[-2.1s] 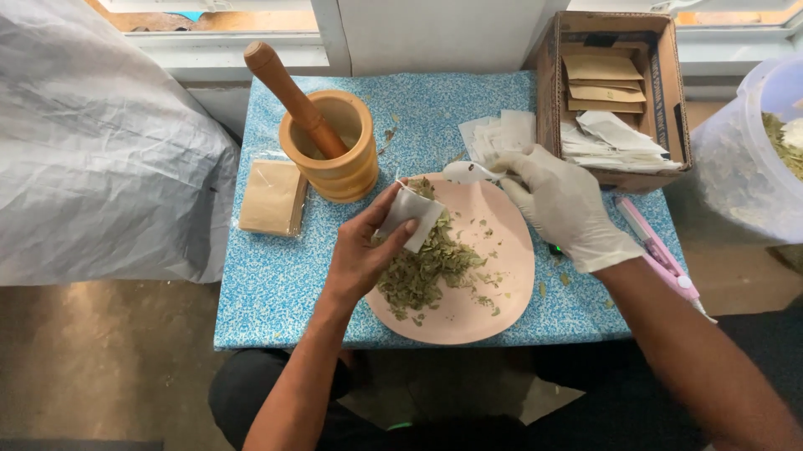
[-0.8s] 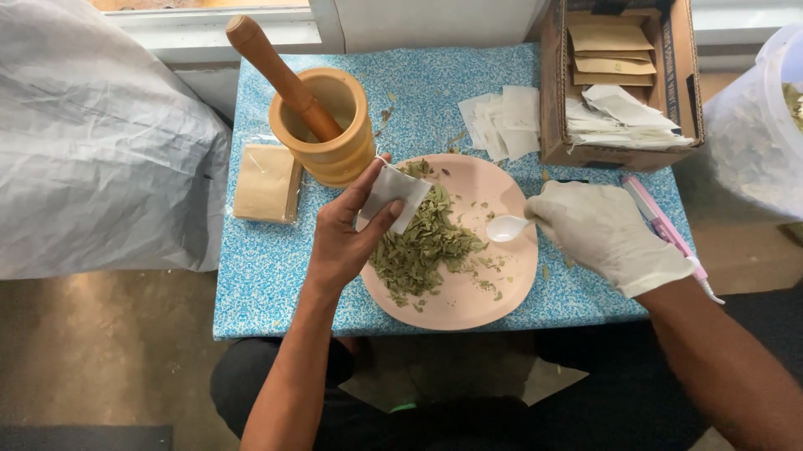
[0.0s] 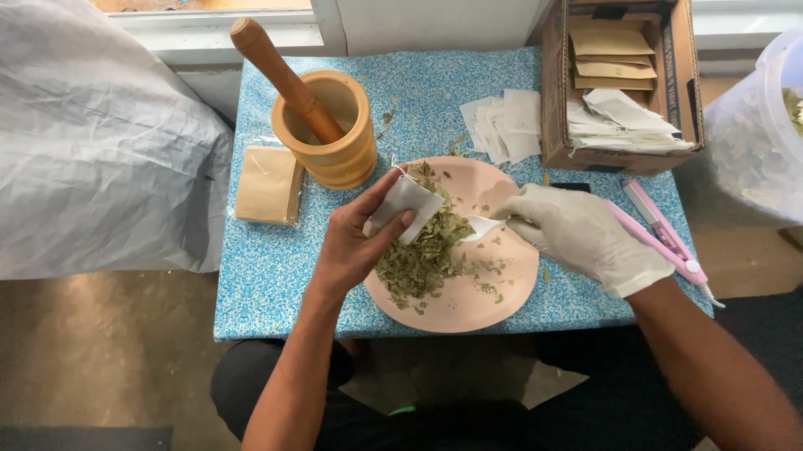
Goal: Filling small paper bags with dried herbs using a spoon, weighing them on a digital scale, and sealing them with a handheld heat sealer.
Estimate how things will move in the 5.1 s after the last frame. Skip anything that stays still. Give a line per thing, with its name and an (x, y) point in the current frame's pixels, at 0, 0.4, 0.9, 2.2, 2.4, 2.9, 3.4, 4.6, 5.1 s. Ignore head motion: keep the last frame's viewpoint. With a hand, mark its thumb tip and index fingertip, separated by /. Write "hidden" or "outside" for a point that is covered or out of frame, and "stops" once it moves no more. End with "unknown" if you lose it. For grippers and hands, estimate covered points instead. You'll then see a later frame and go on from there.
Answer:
white plastic spoon: (489, 225) (514, 192) (503, 196) (474, 213) (474, 207) (469, 196) (487, 193) (461, 239) (461, 239)
white paper tea bag with string: (406, 207) (430, 220) (442, 228) (443, 234) (444, 234) (440, 230) (429, 224) (438, 223) (445, 220)
left hand: (410, 221)/(396, 170) (431, 232)/(429, 184) (442, 240)/(440, 190) (432, 221)/(438, 183) (431, 219)/(437, 181) (426, 215)/(431, 179) (413, 204)/(417, 166) (416, 211)/(420, 195) (435, 215)/(438, 200)
right hand: (509, 224)/(505, 222) (539, 196)/(526, 182) (529, 201)/(517, 182) (513, 207)/(499, 205) (515, 197)/(504, 197) (505, 205)/(490, 181) (515, 199)/(510, 189) (457, 217)/(457, 208) (461, 212)/(458, 206)

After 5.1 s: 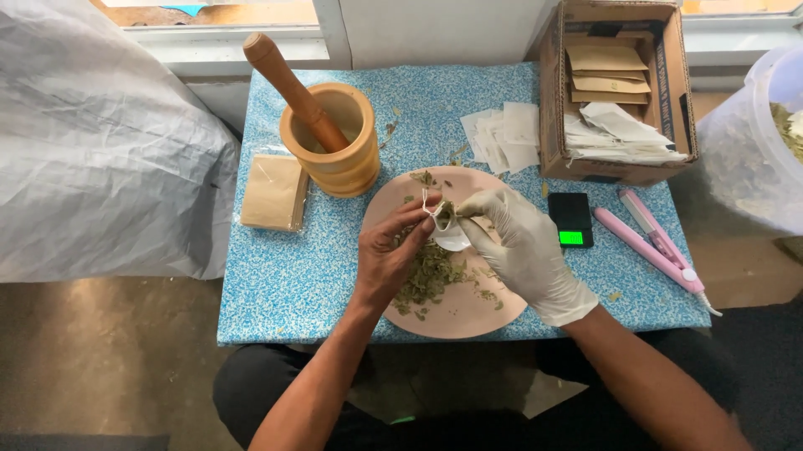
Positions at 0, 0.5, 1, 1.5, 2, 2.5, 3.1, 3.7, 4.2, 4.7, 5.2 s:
white paper tea bag with string: (447, 227) (443, 222) (443, 221) (445, 221) (442, 225) (445, 211) (439, 207) (433, 214) (443, 212) (440, 220) (446, 213)
left hand: (437, 221)/(440, 207) (429, 216)/(428, 205) (426, 215)/(426, 209) (431, 217)/(432, 209) (421, 212)/(425, 206) (438, 221)/(433, 194) (433, 219)/(427, 195) (426, 217)/(424, 209) (415, 208)/(422, 200) (430, 222)/(423, 216) (433, 219)/(426, 212)
right hand: (462, 219)/(460, 213) (464, 219)/(462, 210) (468, 216)/(465, 209) (466, 213)/(465, 205) (463, 214)/(461, 204) (468, 214)/(465, 207) (450, 232)/(456, 215) (458, 222)/(456, 196) (460, 223)/(459, 208) (445, 235)/(462, 190) (444, 240)/(460, 200)

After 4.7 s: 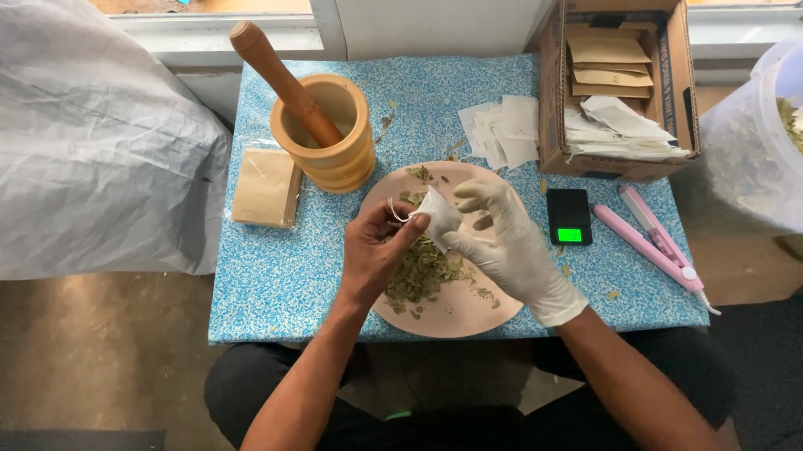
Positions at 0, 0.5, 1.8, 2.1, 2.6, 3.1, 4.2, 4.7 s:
white paper tea bag with string: (437, 218) (443, 211) (555, 199) (564, 201) (564, 201) (564, 201) (546, 197) (552, 181)
left hand: (426, 220)/(419, 214) (429, 216)/(422, 209) (409, 204)/(412, 190) (406, 207)/(411, 196) (411, 210)/(418, 204) (403, 204)/(413, 203) (402, 201)/(418, 198) (410, 205)/(422, 203)
right hand: (441, 233)/(458, 187) (441, 238)/(457, 198) (564, 212)/(573, 199) (622, 174)/(617, 172) (611, 144)/(599, 155) (612, 172)/(598, 176) (548, 218)/(561, 192) (558, 181)/(564, 178)

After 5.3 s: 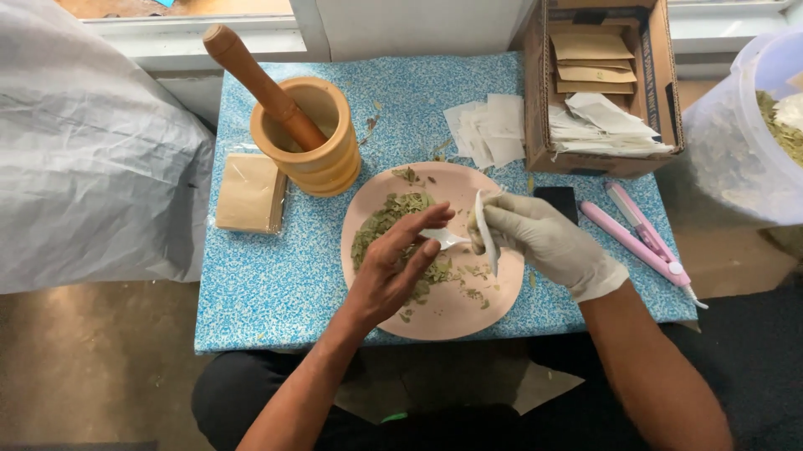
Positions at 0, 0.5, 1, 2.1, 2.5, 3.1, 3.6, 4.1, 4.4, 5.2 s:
white paper tea bag with string: (486, 233) (457, 248) (440, 238) (434, 249) (442, 231) (433, 222) (397, 201) (395, 202) (412, 210) (413, 217)
pink handheld heat sealer: (639, 236) (639, 236) (639, 236) (639, 236) (639, 236) (639, 236) (639, 236) (618, 222) (602, 216) (461, 210)
left hand: (437, 244)/(446, 202) (432, 240)/(435, 235) (431, 244)/(417, 240) (421, 237)/(425, 228) (428, 235)/(437, 219) (416, 228)/(423, 217) (385, 213)/(393, 200) (381, 213)/(389, 199) (402, 225)/(406, 200) (414, 234)/(418, 198)
right hand: (474, 210)/(463, 218) (447, 237)/(437, 262) (435, 235)/(431, 231) (446, 236)/(435, 213) (454, 226)/(454, 217) (460, 223)/(461, 164) (594, 218)/(624, 187) (610, 241)/(643, 234) (603, 240)/(608, 208) (488, 242)/(475, 200)

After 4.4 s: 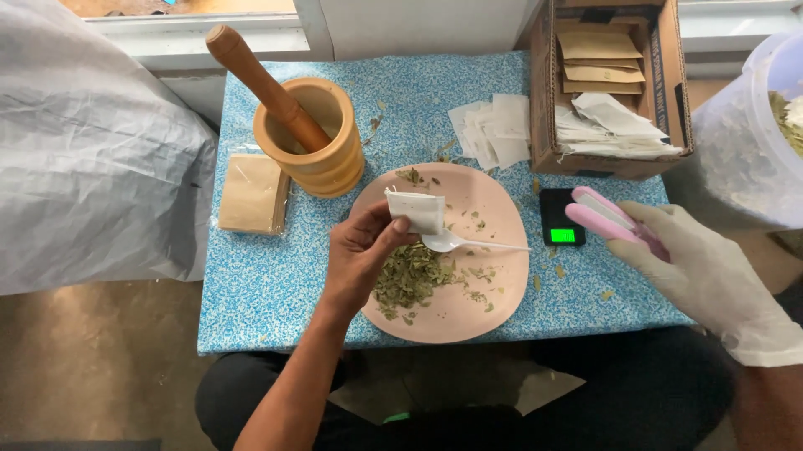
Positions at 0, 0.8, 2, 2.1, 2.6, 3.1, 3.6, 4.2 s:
white paper tea bag with string: (417, 212) (417, 218) (430, 236) (430, 235) (430, 215) (430, 214) stops
pink handheld heat sealer: (615, 224) (473, 221) (477, 211) (478, 211) (484, 211) (485, 212) (483, 212) (471, 212)
left hand: (406, 227)/(410, 201) (419, 235)/(423, 199) (428, 244)/(418, 191) (430, 244)/(420, 189) (433, 237)/(429, 193) (431, 232)/(431, 200) (435, 232)/(434, 199) (428, 229)/(434, 201)
right hand: (611, 243)/(615, 210) (493, 245)/(481, 201) (463, 233)/(450, 198) (460, 233)/(446, 199) (465, 230)/(449, 195) (464, 232)/(448, 195) (464, 238)/(451, 198) (467, 236)/(458, 201)

